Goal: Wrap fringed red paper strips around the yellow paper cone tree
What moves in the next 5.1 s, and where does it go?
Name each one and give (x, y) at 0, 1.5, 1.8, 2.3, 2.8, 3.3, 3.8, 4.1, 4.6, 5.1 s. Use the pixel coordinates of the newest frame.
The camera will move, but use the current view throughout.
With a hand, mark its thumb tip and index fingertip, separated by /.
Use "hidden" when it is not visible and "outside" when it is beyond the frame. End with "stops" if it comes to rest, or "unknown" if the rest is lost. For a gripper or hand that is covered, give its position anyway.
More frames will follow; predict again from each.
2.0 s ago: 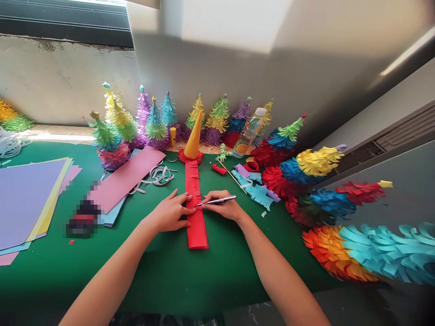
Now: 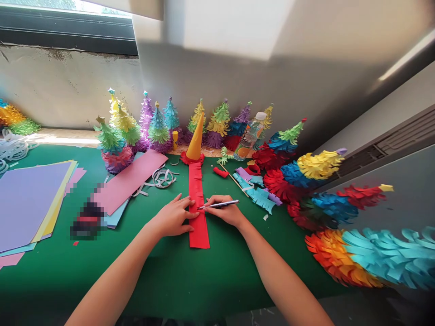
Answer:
silver craft knife: (219, 205) (222, 202) (223, 201) (225, 199) (221, 201) (219, 202) (220, 204) (230, 203) (224, 202) (221, 202)
right hand: (203, 209)/(205, 208) (206, 206)/(208, 205) (207, 204)/(209, 204) (210, 205)/(212, 204) (205, 205)/(207, 204) (204, 206)/(205, 205) (204, 207)/(206, 207) (215, 207)/(217, 206) (209, 206)/(210, 205) (206, 207)/(208, 207)

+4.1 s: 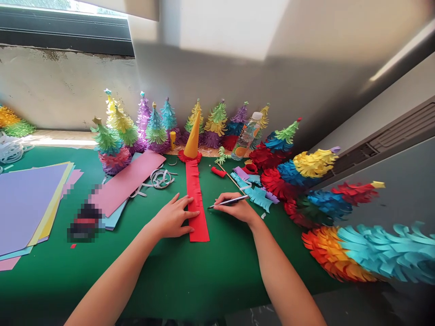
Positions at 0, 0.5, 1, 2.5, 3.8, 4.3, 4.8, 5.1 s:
silver craft knife: (228, 202) (222, 201) (219, 202) (223, 203) (223, 201) (221, 203) (218, 206) (218, 206)
right hand: (213, 207)/(216, 206) (207, 205)/(209, 205) (205, 207)/(206, 206) (208, 209)/(209, 208) (207, 206)/(210, 205) (206, 207)/(209, 207) (204, 212)/(205, 211) (204, 213)/(204, 211)

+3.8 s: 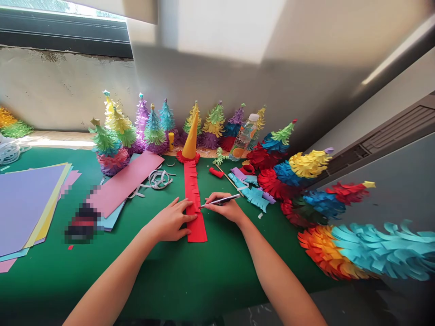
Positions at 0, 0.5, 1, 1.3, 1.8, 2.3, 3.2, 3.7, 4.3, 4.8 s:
left hand: (189, 232)/(199, 218) (189, 232)/(199, 219) (189, 234)/(198, 222) (188, 234)/(197, 222) (190, 230)/(197, 222) (189, 229)/(197, 222) (188, 222)/(197, 214) stops
right hand: (204, 206)/(207, 205) (204, 207)/(206, 207) (202, 212)/(202, 211) (201, 213)/(202, 212) (209, 214)/(210, 214) (211, 209)/(212, 208) (204, 204)/(206, 204) (202, 204)/(203, 204) (200, 207)/(201, 206) (200, 208)/(201, 207)

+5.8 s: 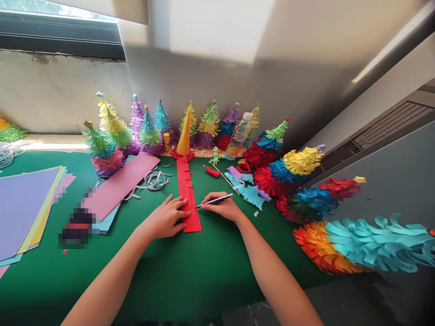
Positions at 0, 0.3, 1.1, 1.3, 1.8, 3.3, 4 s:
left hand: (183, 225)/(192, 215) (183, 225)/(192, 216) (183, 226)/(192, 216) (182, 226)/(192, 217) (185, 226)/(189, 225) (184, 230)/(193, 222) (184, 232)/(194, 222)

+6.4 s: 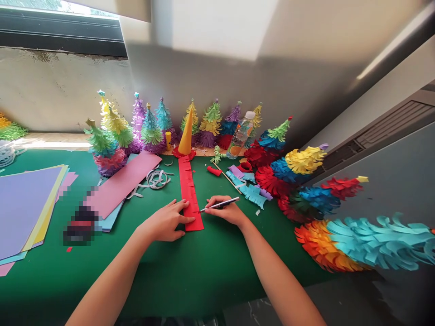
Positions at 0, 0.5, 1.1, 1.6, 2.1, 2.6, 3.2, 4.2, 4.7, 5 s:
silver craft knife: (220, 205) (217, 206) (213, 208) (212, 211) (226, 204) (224, 195) (221, 202) (217, 209) (215, 212) (213, 213)
left hand: (182, 234)/(196, 222) (182, 237)/(195, 222) (182, 243)/(194, 225) (182, 242)/(193, 227) (183, 238)/(192, 228) (182, 240)/(192, 228) (182, 240)/(194, 225) (182, 244)/(195, 227) (181, 247)/(195, 229) (182, 248)/(194, 231)
right hand: (205, 210)/(207, 209) (202, 212)/(202, 211) (199, 214)/(200, 212) (196, 217)/(197, 216) (211, 211)/(213, 210) (218, 193)/(210, 194) (208, 208)/(206, 203) (204, 214)/(202, 213) (201, 219)/(198, 216) (200, 220)/(198, 218)

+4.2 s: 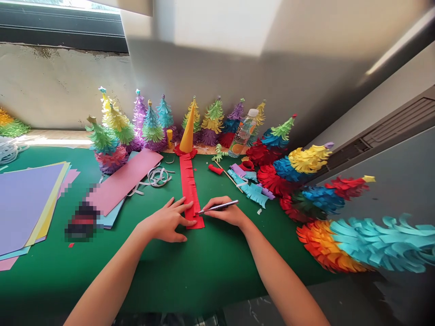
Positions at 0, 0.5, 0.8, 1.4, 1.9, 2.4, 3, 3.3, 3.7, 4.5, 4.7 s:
silver craft knife: (218, 207) (216, 211) (215, 211) (226, 209) (221, 210) (220, 210) (215, 213) (214, 214) (223, 215) (221, 211) (218, 213)
left hand: (184, 242)/(196, 226) (182, 245)/(196, 227) (183, 246)/(195, 230) (183, 244)/(194, 230) (184, 244)/(194, 230) (182, 245)/(193, 231) (190, 226)/(185, 224) (190, 225)/(187, 223) (191, 226)/(186, 223) (192, 227)/(192, 219) (193, 227)/(192, 220)
right hand: (205, 213)/(203, 211) (202, 217)/(200, 215) (202, 219)/(199, 216) (213, 216)/(211, 215) (208, 216)/(205, 215) (206, 216)/(204, 213) (202, 221)/(199, 219) (202, 222)/(199, 221) (211, 223)/(207, 222) (209, 220)/(205, 218) (206, 221)/(202, 219)

